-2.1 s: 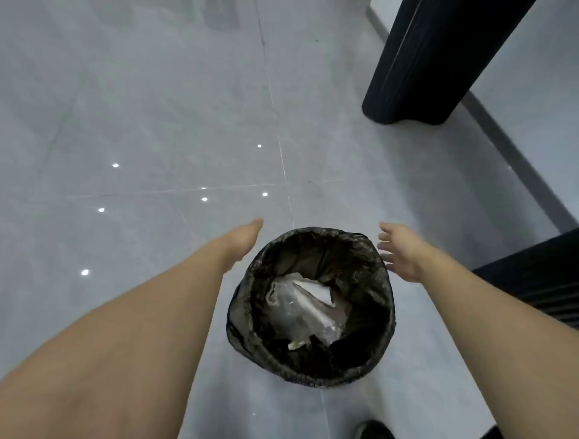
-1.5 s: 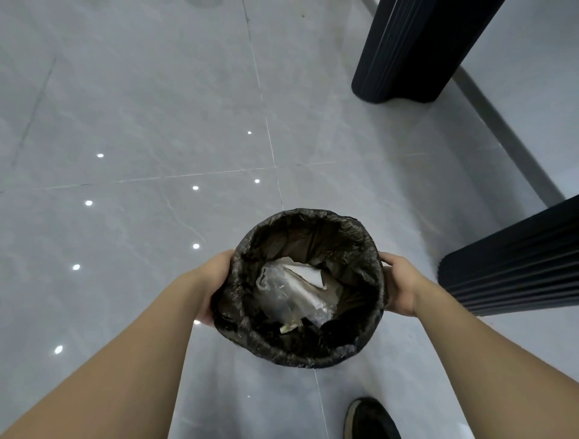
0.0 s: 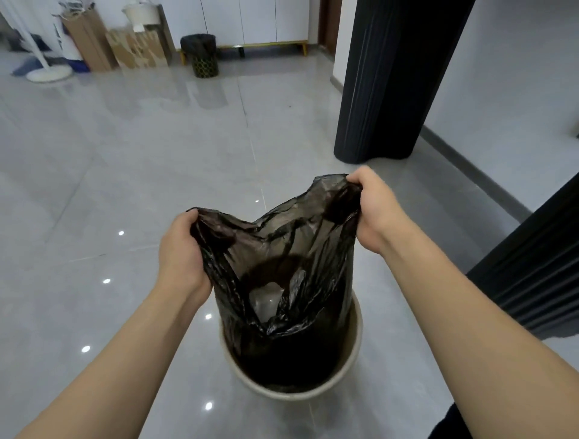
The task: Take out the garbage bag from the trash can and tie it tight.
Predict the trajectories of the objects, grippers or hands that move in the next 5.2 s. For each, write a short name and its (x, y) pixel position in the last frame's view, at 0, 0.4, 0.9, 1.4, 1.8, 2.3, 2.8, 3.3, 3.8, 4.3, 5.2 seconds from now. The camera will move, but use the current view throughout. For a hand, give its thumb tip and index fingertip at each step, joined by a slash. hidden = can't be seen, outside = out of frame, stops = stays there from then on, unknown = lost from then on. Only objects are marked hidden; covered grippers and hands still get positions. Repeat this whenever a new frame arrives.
black garbage bag: (282, 281) (317, 227) (344, 158) (347, 245) (359, 245) (343, 255) (341, 252) (346, 237) (353, 274) (352, 245) (363, 241)
left hand: (201, 213)/(213, 219) (245, 64)/(256, 70) (246, 65)/(258, 71) (310, 215)/(298, 195) (330, 245)/(334, 220) (329, 223)/(331, 223) (334, 219)/(330, 221) (298, 201)/(297, 203) (317, 265)/(305, 268) (305, 223)/(311, 232) (336, 261)/(334, 257)
right hand: (343, 181)/(339, 190) (396, 47)/(396, 61) (441, 47)/(428, 46) (395, 203)/(383, 199) (428, 196)/(414, 185) (367, 246)/(370, 216) (362, 250)/(361, 209) (365, 198)/(377, 191) (384, 290)/(400, 288) (382, 226)/(391, 233) (383, 228)/(377, 222)

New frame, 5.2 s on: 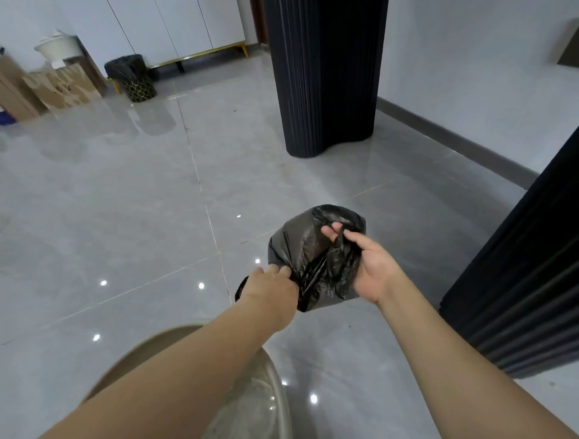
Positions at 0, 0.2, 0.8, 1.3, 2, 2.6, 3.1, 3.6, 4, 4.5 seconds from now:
black garbage bag: (317, 258) (330, 274) (312, 292) (301, 313) (306, 319) (330, 295) (331, 313) (324, 286) (316, 326) (313, 304)
left hand: (286, 293)/(287, 287) (293, 287)/(277, 292) (263, 265)/(262, 255) (249, 253)/(252, 264) (261, 260)/(265, 269) (273, 263)/(276, 271) (286, 260)/(291, 261) (299, 246)/(311, 247) (328, 275)/(315, 271) (304, 261)/(313, 249)
right hand: (341, 234)/(330, 227) (351, 243)/(348, 231) (307, 278)/(307, 239) (301, 283)/(305, 286) (291, 310)/(292, 305) (330, 287)/(324, 279) (342, 273)/(332, 252) (338, 271)/(325, 256) (337, 271)/(332, 262) (330, 269)/(321, 276)

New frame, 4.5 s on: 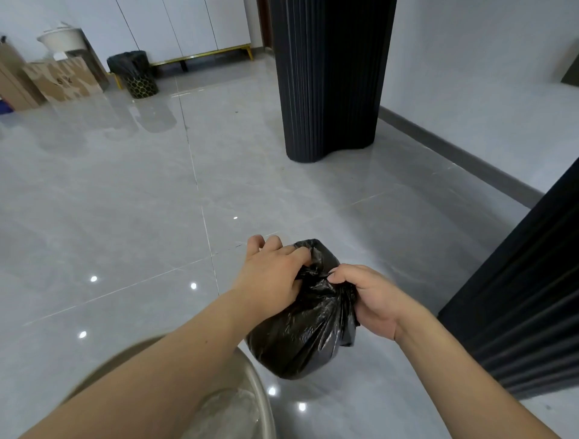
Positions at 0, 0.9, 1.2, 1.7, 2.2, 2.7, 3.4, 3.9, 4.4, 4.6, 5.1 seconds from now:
black garbage bag: (306, 317) (325, 308) (324, 317) (322, 316) (296, 320) (304, 307) (321, 306) (300, 295) (289, 334) (294, 335) (318, 278)
left hand: (299, 270)/(309, 258) (304, 276)/(306, 274) (299, 277)/(302, 284) (298, 260)/(299, 274) (235, 282)/(237, 291) (270, 262)/(257, 278) (295, 286)/(282, 295) (291, 280)/(289, 284) (283, 266)/(292, 266) (277, 273)/(277, 276) (289, 251)/(298, 253)
right hand: (325, 280)/(316, 287) (340, 269)/(325, 263) (338, 270)/(322, 263) (336, 267)/(322, 263) (334, 278)/(348, 286) (354, 292)/(350, 289) (342, 269)/(329, 270) (314, 294)/(301, 281) (275, 305)/(285, 307) (299, 299)/(309, 307) (333, 282)/(331, 281)

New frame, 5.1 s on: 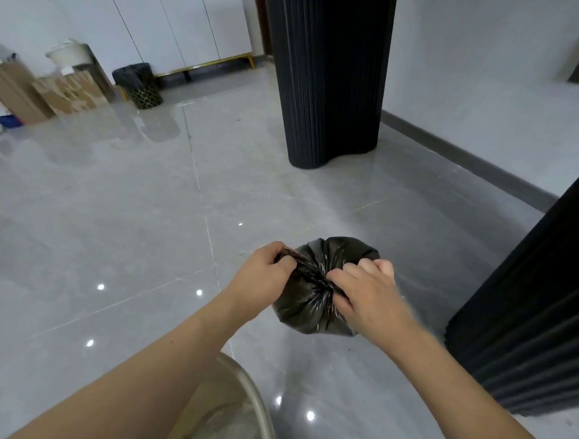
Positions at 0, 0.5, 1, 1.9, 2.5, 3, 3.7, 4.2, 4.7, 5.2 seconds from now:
black garbage bag: (321, 288) (315, 353) (329, 342) (316, 329) (328, 310) (322, 316) (307, 325) (312, 340) (313, 328) (316, 319)
left hand: (291, 260)/(301, 262) (294, 263)/(301, 268) (297, 272)/(303, 275) (285, 283)/(300, 273) (318, 279)/(322, 286) (326, 283)/(326, 290) (318, 280)/(316, 283) (308, 275)/(312, 280) (312, 273)/(312, 281) (307, 280)/(303, 288)
right hand: (338, 292)/(335, 291) (329, 295)/(328, 294) (331, 293)/(317, 278) (335, 291)/(338, 296) (343, 277)/(353, 278) (342, 286)/(352, 288) (333, 280)/(323, 251) (333, 289)/(334, 285) (333, 281)/(337, 285) (328, 285)/(314, 287)

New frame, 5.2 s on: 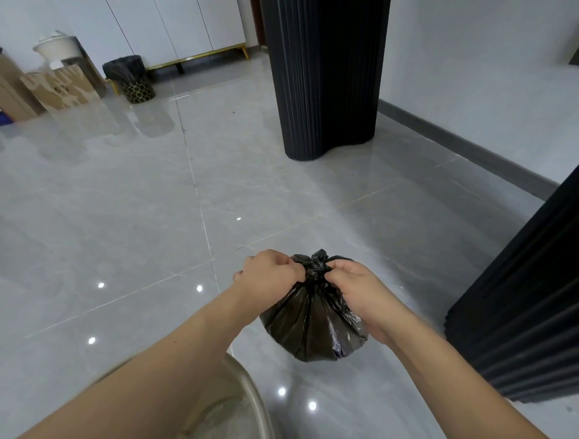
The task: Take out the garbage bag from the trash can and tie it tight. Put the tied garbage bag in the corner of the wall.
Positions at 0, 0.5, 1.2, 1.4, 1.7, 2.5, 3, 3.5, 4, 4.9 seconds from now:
black garbage bag: (314, 312) (307, 312) (304, 319) (302, 309) (309, 333) (309, 311) (304, 286) (92, 328) outside outside
left hand: (305, 273)/(301, 281) (305, 270)/(295, 281) (298, 274)/(294, 280) (288, 265)/(291, 275) (314, 274)/(305, 284) (274, 254)/(271, 279) (248, 227)/(261, 247) outside outside/(23, 409) outside
right hand: (326, 277)/(311, 280) (323, 278)/(320, 263) (323, 276)/(316, 267) (322, 281)/(314, 287) (325, 277)/(314, 282) (343, 258)/(337, 259) (343, 223)/(338, 233) (166, 149)/(171, 188) (97, 355)/(125, 376) (80, 290)/(107, 309)

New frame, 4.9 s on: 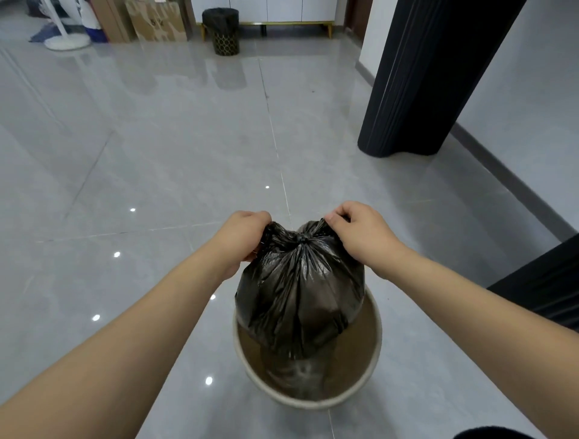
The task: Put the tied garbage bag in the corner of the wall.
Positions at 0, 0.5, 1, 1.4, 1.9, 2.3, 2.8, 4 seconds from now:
black garbage bag: (300, 290) hidden hidden hidden outside outside outside outside

